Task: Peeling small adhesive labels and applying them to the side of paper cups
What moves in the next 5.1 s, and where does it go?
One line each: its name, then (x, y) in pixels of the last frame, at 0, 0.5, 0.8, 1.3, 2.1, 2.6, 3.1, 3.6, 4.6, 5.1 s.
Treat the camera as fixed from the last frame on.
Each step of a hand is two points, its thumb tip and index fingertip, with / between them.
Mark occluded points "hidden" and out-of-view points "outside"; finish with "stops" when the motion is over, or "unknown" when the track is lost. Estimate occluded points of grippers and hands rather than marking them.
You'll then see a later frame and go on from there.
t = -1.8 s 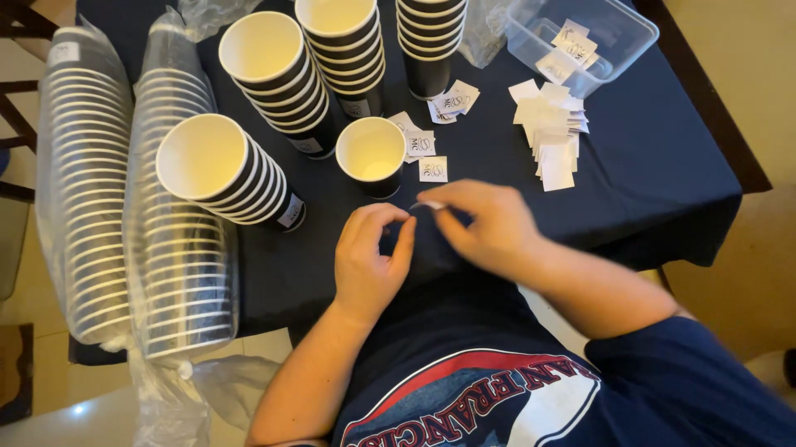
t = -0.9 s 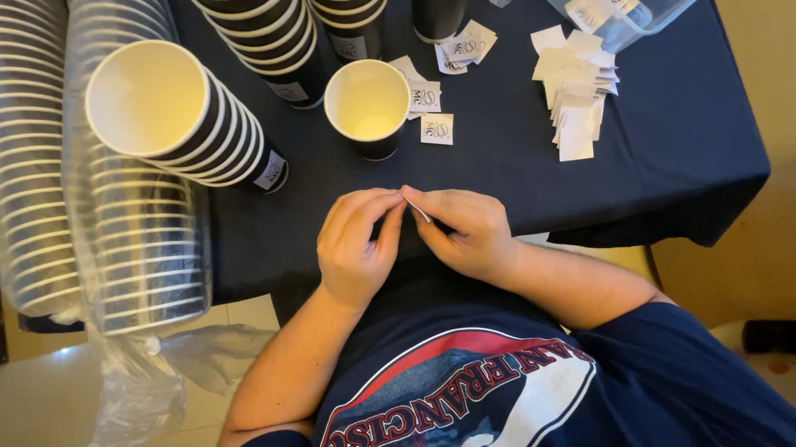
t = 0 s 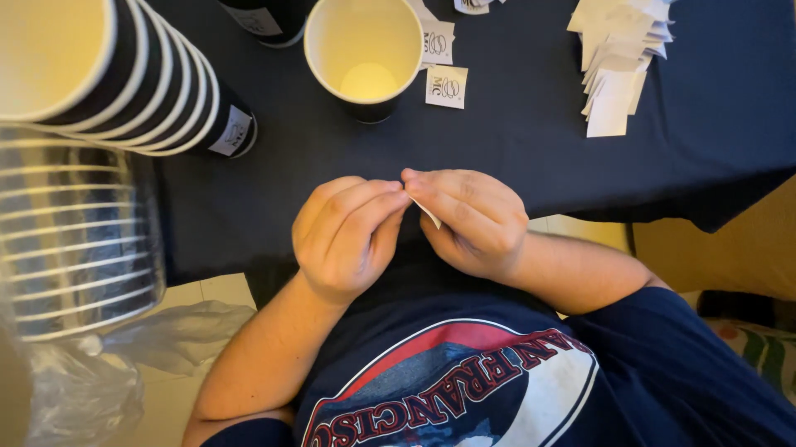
white MC logo label: (424, 210) (424, 224) (428, 243) (431, 262) (432, 268) (433, 275) (433, 279) (467, 245) (456, 266) (454, 265)
left hand: (407, 189)/(403, 192) (408, 196)/(407, 201) (407, 211)/(409, 216) (401, 238)/(412, 237) (400, 243)/(415, 246) (405, 237)/(413, 246) (403, 248)/(413, 254) (422, 263)/(425, 257) (425, 263)/(420, 272) (425, 276)/(427, 283)
right hand: (424, 197)/(405, 189) (419, 212)/(405, 199) (421, 229)/(409, 217) (423, 249)/(413, 234) (420, 254)/(413, 241) (421, 258)/(413, 246) (422, 263)/(415, 251) (461, 252)/(441, 208) (448, 263)/(439, 226) (448, 274)/(420, 224)

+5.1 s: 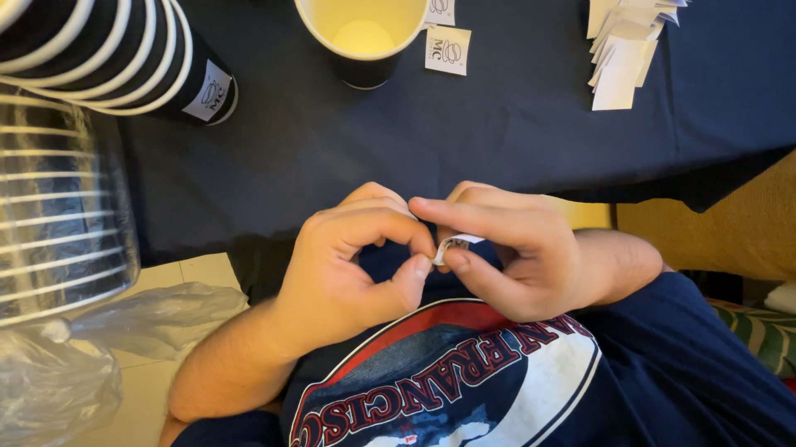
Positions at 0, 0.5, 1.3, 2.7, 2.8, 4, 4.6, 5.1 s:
single black paper cup: (362, 27) (362, 27) (362, 27) (362, 27) (362, 27) (351, 132) (354, 117) (352, 121)
white MC logo label: (456, 245) (454, 244) (428, 222) (502, 230) (583, 181) (503, 170) (423, 180) (412, 177)
white label backing paper: hidden hidden hidden (414, 188) (374, 146) stops
left hand: (425, 257)/(427, 264) (430, 262)/(428, 267) (419, 245)/(412, 253) (357, 187)/(364, 186) (307, 144)/(311, 129) (278, 160)/(383, 71) (375, 179)/(352, 63) (404, 211)/(352, 69)
right hand: (450, 254)/(421, 200) (451, 257)/(415, 203) (431, 262)/(437, 190) (556, 221)/(539, 213) (628, 168)/(618, 163) (529, 171)/(534, 121) (442, 172)/(455, 163) (433, 168)/(451, 159)

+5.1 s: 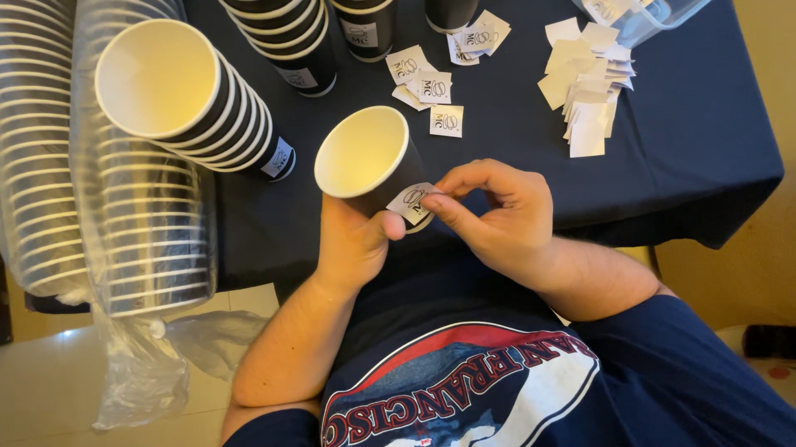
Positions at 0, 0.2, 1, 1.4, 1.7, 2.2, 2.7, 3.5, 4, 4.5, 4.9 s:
single black paper cup: (371, 166) (372, 172) (360, 201) outside outside (147, 58) stops
white MC logo label: (413, 202) (421, 201) (407, 244) (36, 8) (177, 27) hidden hidden hidden hidden hidden hidden
tall stack of black paper cups: (450, 14) (450, 14) (450, 14) (450, 14) (450, 14) (488, 24) (537, 37) (513, 1) outside outside outside
stack of three black paper cups: hidden hidden hidden hidden hidden hidden hidden (419, 194) (357, 105) (365, 78) (372, 71)
left hand: (407, 226)/(372, 134) (415, 235)/(370, 141) (399, 267)/(347, 168) (79, 55)/outside (156, 23)/outside (228, 78)/outside (488, 195)/(365, 45) (393, 239)/(425, 200) (405, 168)/(331, 91) (407, 127)/(328, 65) (400, 170)/(335, 116)
right hand: (427, 195)/(440, 188) (425, 196)/(442, 186) (481, 173)/(483, 160) (505, 144)/(518, 119) (532, 36)/outside unknown

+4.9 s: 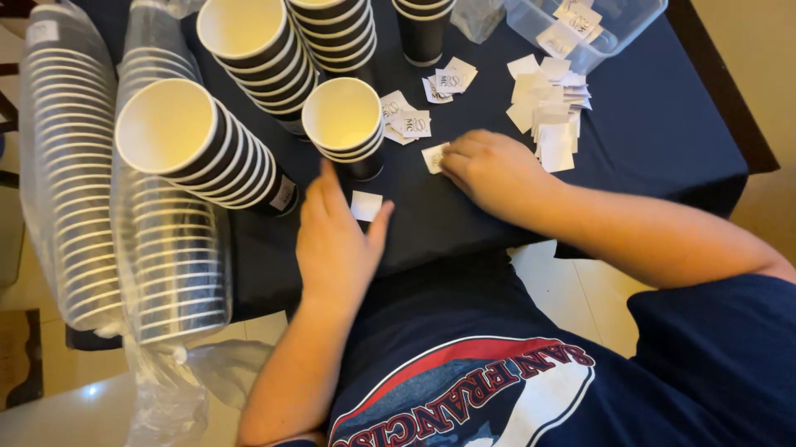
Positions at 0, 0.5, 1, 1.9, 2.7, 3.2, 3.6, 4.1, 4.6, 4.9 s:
white MC logo label: (435, 158) (402, 204) (402, 212) (407, 219) (408, 223) (406, 232) (409, 244) (409, 255) (410, 263) (410, 265)
left hand: (387, 203)/(326, 162) (404, 209)/(399, 206) (399, 212)/(394, 212) (404, 218)/(406, 220) (406, 221)/(405, 222) (402, 231)/(408, 234) (406, 240)/(412, 244) (408, 248)/(413, 252) (413, 253)/(412, 261) (412, 252)/(411, 262)
right hand: (447, 173)/(444, 163) (416, 220)/(415, 210) (412, 222)/(407, 214) (415, 218)/(411, 216) (415, 220)/(411, 220) (415, 233)/(410, 230) (416, 243)/(410, 239) (418, 253)/(411, 251) (420, 260)/(413, 258) (418, 259)/(414, 261)

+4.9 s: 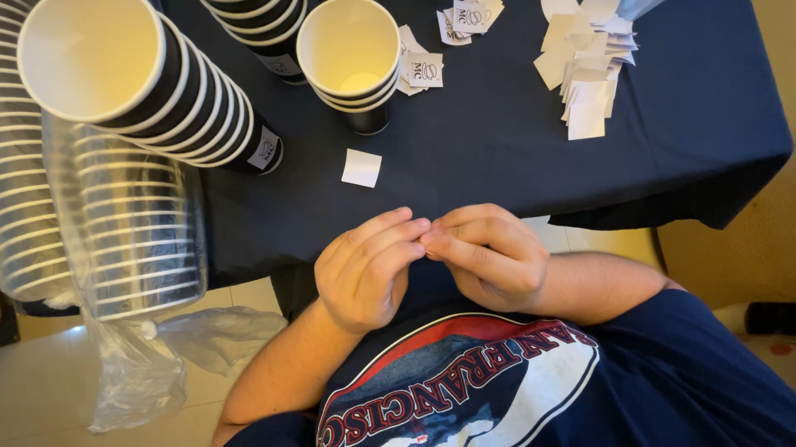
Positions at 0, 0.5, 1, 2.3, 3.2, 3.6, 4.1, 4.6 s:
white MC logo label: (425, 250) (427, 259) (442, 253) (461, 254) (457, 257) (425, 243) (425, 232) (402, 209)
white label backing paper: hidden hidden hidden hidden hidden hidden (443, 248) (592, 111)
left hand: (426, 232)/(424, 242) (427, 243)/(424, 253) (428, 257)/(425, 249) (441, 272)/(437, 277) (438, 284)/(431, 285) (425, 266)/(423, 269) (423, 257)/(421, 259) (390, 217)/(392, 217)
right hand: (431, 239)/(426, 241) (431, 250)/(424, 250) (445, 250)/(436, 244) (457, 271)/(422, 210) (454, 277)/(413, 214) (437, 271)/(438, 244) (459, 231)/(463, 237) (567, 75)/(570, 83)

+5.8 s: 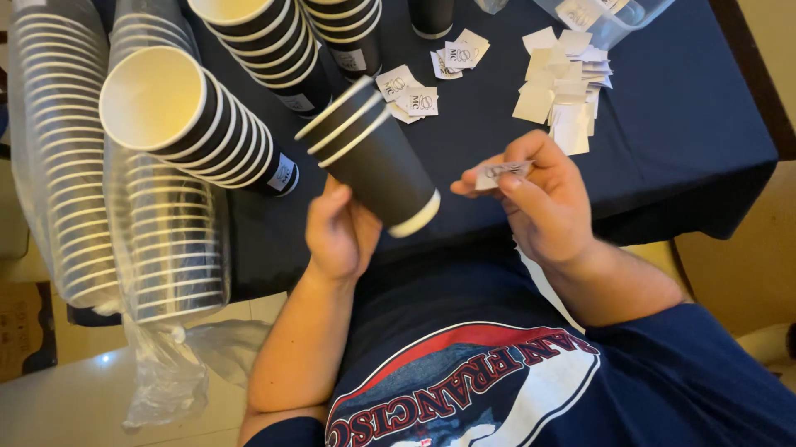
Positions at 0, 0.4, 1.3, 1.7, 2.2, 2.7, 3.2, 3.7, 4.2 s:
stack of three black paper cups: (369, 156) (389, 183) (397, 186) (392, 185) (386, 187) (404, 201) (444, 238) (431, 238) (450, 231)
white MC logo label: (500, 175) (489, 193) (422, 208) (423, 215) (422, 214) (428, 236) (442, 277) (423, 269) (436, 278)
left hand: (355, 187)/(362, 134) (350, 186)/(392, 159) (348, 185)/(395, 160) (343, 188)/(391, 162) (341, 199)/(385, 168) (350, 209)/(398, 173) (465, 288)/(456, 226) (443, 281)/(441, 239) (456, 292)/(426, 218)
right hand: (502, 176)/(511, 169) (519, 171)/(506, 166) (427, 211)/(447, 146) (428, 221)/(461, 174) (402, 221)/(443, 156) (466, 181)/(471, 136) (466, 265)/(442, 132) (458, 240)/(425, 148) (494, 259)/(456, 141)

